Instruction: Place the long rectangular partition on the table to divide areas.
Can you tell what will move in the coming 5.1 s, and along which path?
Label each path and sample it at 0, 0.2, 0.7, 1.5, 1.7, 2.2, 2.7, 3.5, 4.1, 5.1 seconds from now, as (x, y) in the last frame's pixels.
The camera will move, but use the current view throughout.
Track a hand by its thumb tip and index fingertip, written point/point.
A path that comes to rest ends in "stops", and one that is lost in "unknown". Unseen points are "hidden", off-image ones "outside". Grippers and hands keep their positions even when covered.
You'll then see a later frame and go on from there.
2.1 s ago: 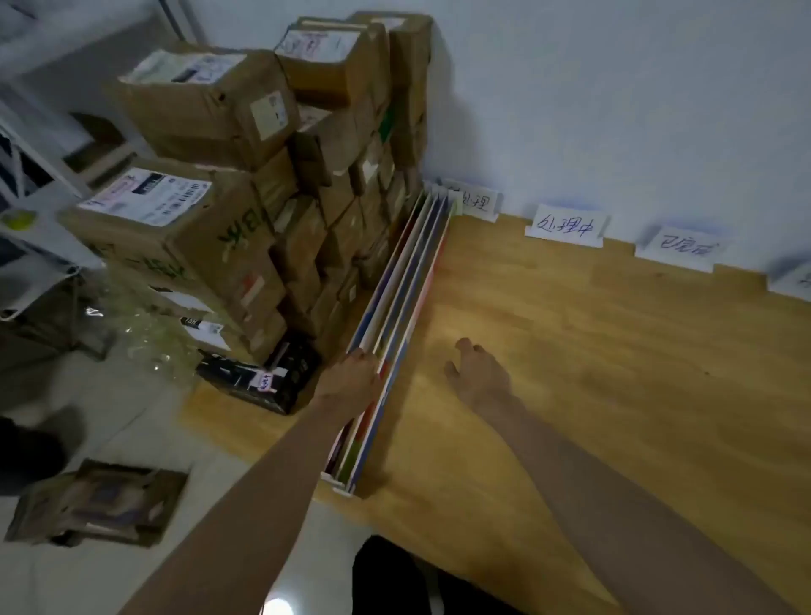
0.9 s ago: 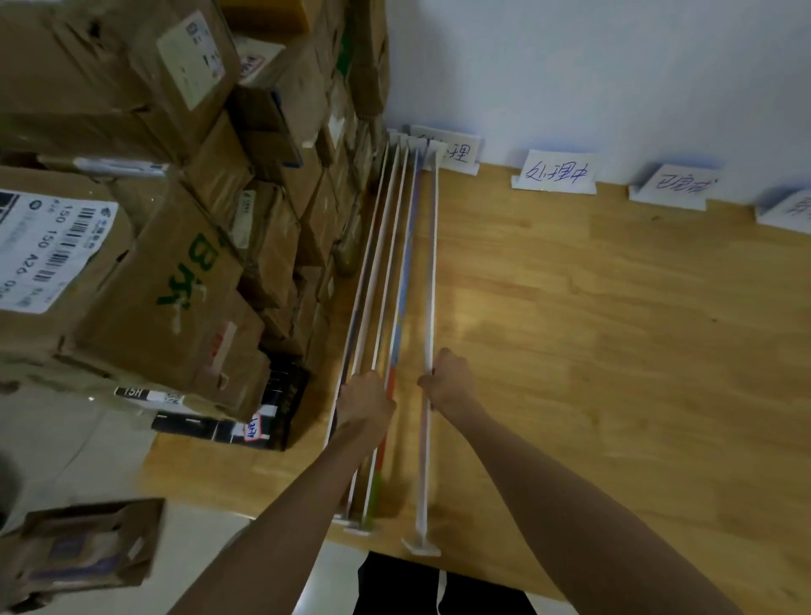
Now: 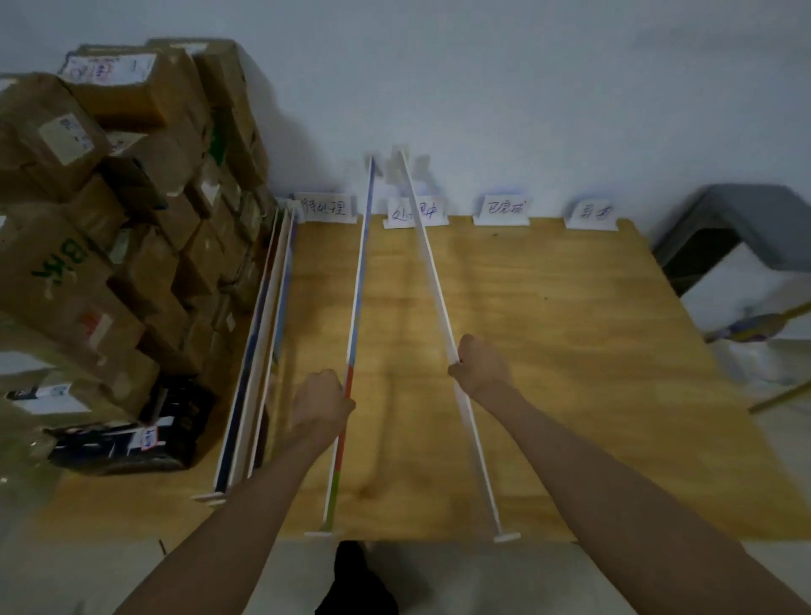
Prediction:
long white partition strip: (447, 332) (534, 354) (734, 386) (716, 349) (709, 345) (699, 343) (706, 342) (675, 306) stops
long partition strip with blue, red and green side: (354, 336) (415, 352) (558, 360) (581, 343) (583, 339) (589, 335) (586, 336) (585, 327) stops
left hand: (351, 400)/(339, 397) (418, 422)/(406, 417) (571, 423)/(558, 418) (605, 384)/(591, 379) (609, 381)/(596, 377) (613, 381)/(613, 374) (615, 372)/(601, 375) (445, 407)/(414, 383) (263, 406)/(245, 404) (247, 421)/(240, 415)
right hand: (456, 365)/(465, 357) (545, 386)/(553, 377) (738, 412)/(752, 410) (726, 368)/(733, 366) (724, 366)/(728, 365) (723, 368)/(721, 367) (730, 361)/(738, 358) (588, 364)/(586, 336) (391, 363)/(397, 339) (251, 421)/(271, 424)

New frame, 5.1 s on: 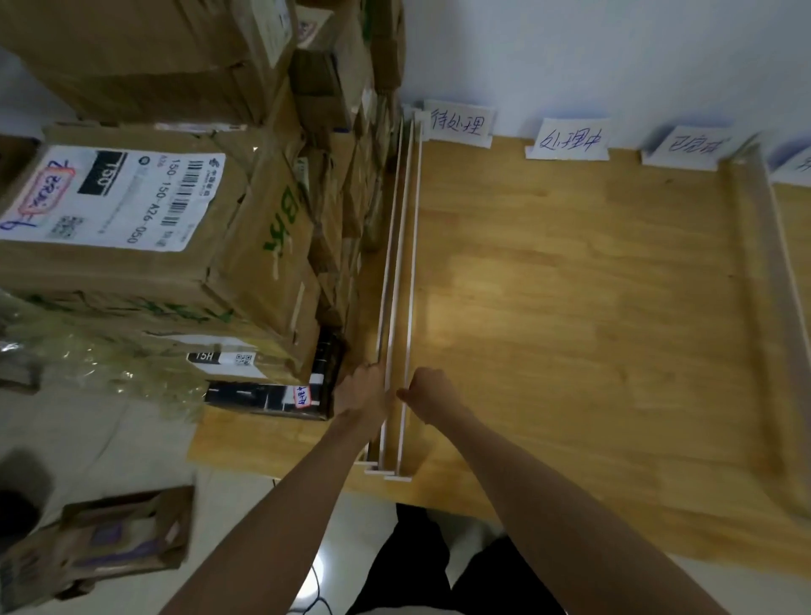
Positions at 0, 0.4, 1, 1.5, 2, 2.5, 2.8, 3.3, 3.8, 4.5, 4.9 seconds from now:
long partition strip with blue and dark side: (411, 298) (426, 301) (488, 314) (614, 359) (680, 358) (657, 323) (660, 321) stops
long white partition strip with green end: (394, 294) (399, 296) (417, 308) (478, 348) (523, 330) (507, 300) stops
left hand: (394, 386)/(385, 378) (393, 385)/(385, 382) (416, 410)/(404, 411) (502, 449)/(484, 447) (527, 425)/(519, 432) (503, 386)/(497, 386) (507, 381)/(498, 381) (458, 404)/(437, 397) (377, 419)/(363, 411) (354, 414)/(350, 400) (350, 411)/(349, 393)
right hand: (399, 388)/(416, 391) (417, 394)/(430, 396) (511, 418)/(514, 414) (643, 468)/(655, 475) (684, 458)/(696, 463) (652, 420)/(670, 408) (658, 418)/(673, 404) (646, 411)/(665, 388) (510, 428)/(530, 419) (496, 451)/(513, 425) (495, 447)/(514, 425)

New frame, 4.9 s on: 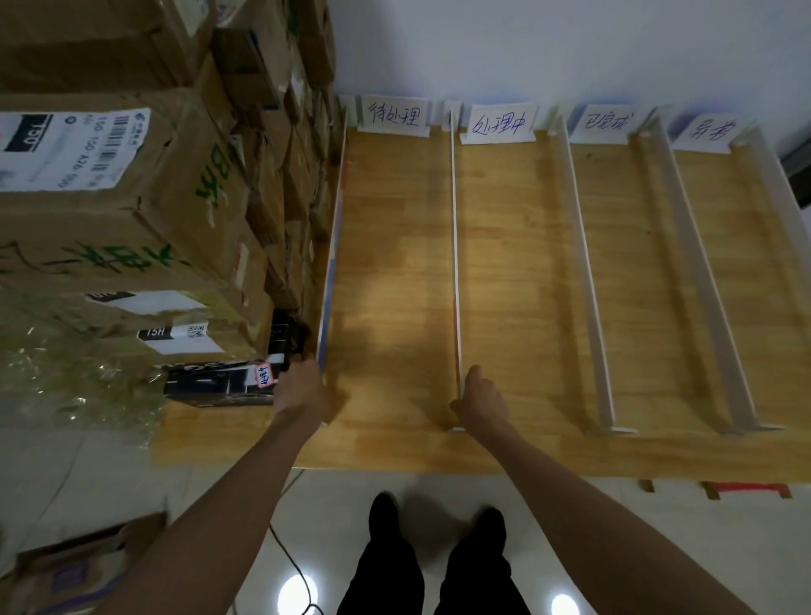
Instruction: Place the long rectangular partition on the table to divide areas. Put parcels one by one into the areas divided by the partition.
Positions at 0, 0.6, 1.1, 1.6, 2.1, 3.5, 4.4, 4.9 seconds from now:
cardboard parcel with green lettering: (114, 190) (114, 190) (114, 190) (137, 185) (135, 180) (584, 391) (653, 254) (637, 201)
left hand: (314, 387)/(312, 371) (354, 372)/(340, 372) (142, 473)/(128, 460) outside outside (602, 420)/(564, 442) (664, 245)/(646, 271) (648, 184)/(631, 207)
right hand: (456, 402)/(471, 381) (496, 360)/(503, 334) (406, 360)/(425, 330) (164, 168)/(232, 202) (102, 152)/(182, 227) (775, 413)/(753, 394) (784, 268)/(785, 255) (739, 209)/(740, 197)

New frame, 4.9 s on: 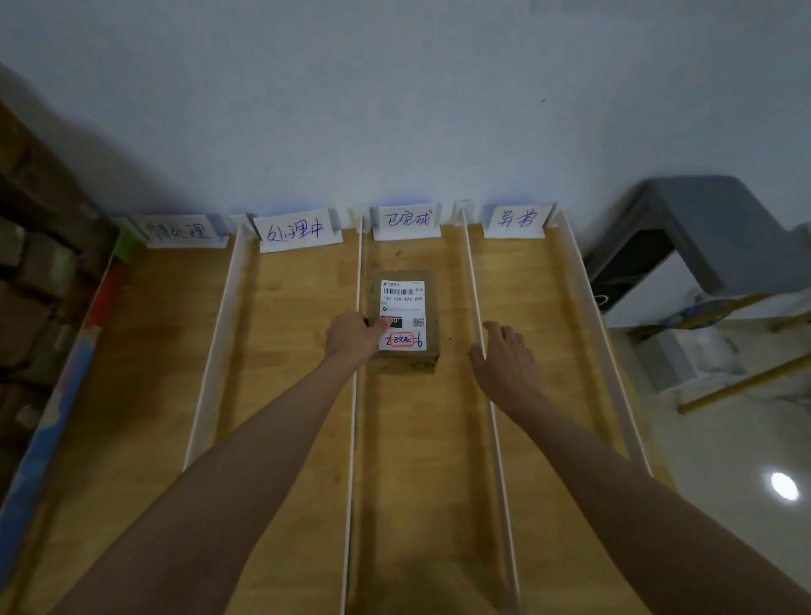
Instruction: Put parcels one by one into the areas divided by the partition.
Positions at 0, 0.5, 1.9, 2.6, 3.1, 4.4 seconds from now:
cardboard parcel with green lettering: (404, 322) (402, 287) (388, 269) stops
left hand: (387, 316)/(377, 341) (389, 286)/(377, 302) (383, 277)/(360, 256) (105, 414)/(58, 380) outside outside
right hand: (476, 343)/(488, 323) (474, 308)/(483, 290) (475, 290)/(482, 274) (248, 348)/(268, 308) outside outside

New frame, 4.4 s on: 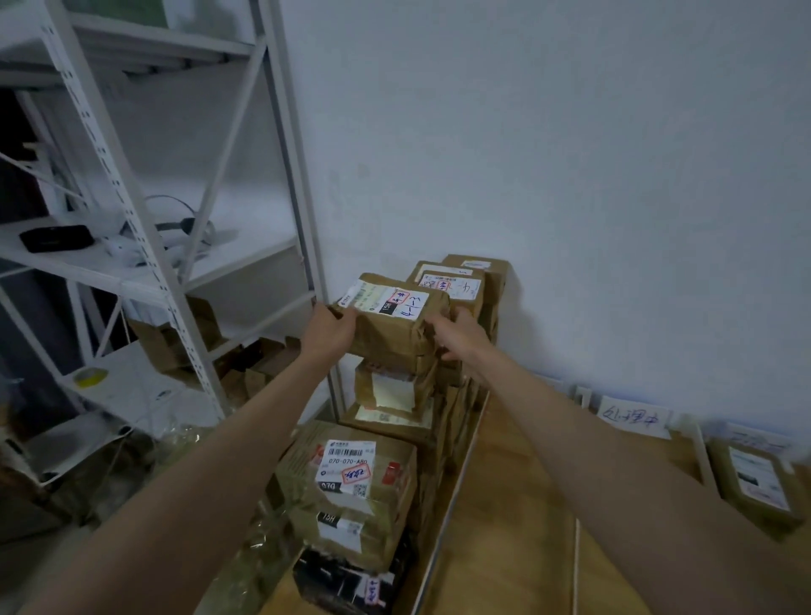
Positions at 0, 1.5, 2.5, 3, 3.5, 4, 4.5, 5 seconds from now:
cardboard parcel marked 4-1-3: (390, 317) outside outside outside outside outside outside outside
left hand: (352, 304)/(338, 310) outside/(719, 560) outside outside outside outside outside (745, 571)/(685, 532)
right hand: (424, 307)/(443, 309) outside outside outside outside outside outside outside

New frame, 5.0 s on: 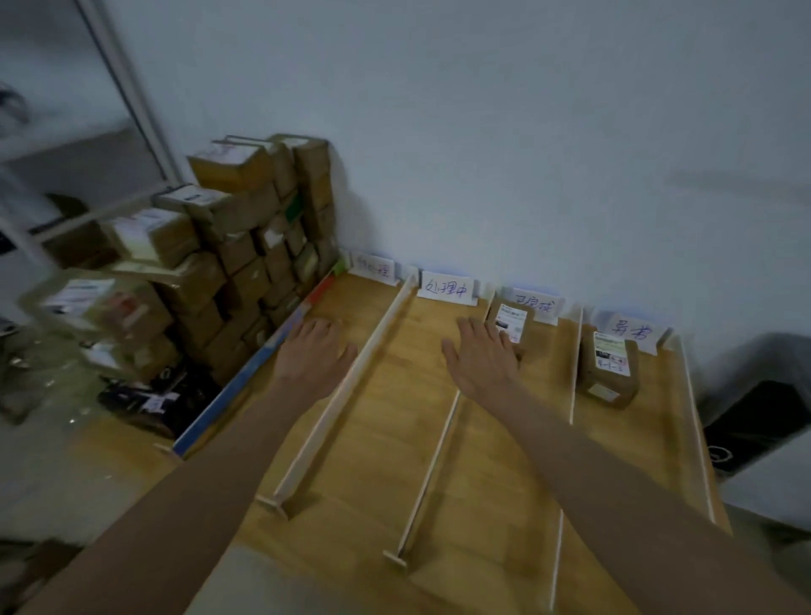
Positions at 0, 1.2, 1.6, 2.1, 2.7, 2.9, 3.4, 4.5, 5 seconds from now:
flat cardboard parcel with 060 label: (209, 209) (209, 209) (209, 209) (208, 204) (191, 168) (192, 157) (246, 200) (353, 287) (367, 290)
left hand: (351, 343)/(335, 327) (109, 224)/(98, 223) (140, 178)/(131, 183) (181, 189)/(175, 204) (160, 150)/(161, 156) (160, 132)/(169, 128) (222, 167)/(237, 154) (313, 287)/(307, 289) (317, 298)/(311, 299)
right hand: (446, 337)/(460, 320) (222, 226)/(248, 230) (219, 196)/(247, 212) (230, 198)/(246, 222) (211, 157)/(244, 172) (215, 150)/(244, 164) (274, 209)/(297, 226) (365, 289)/(368, 309) (376, 292)/(384, 308)

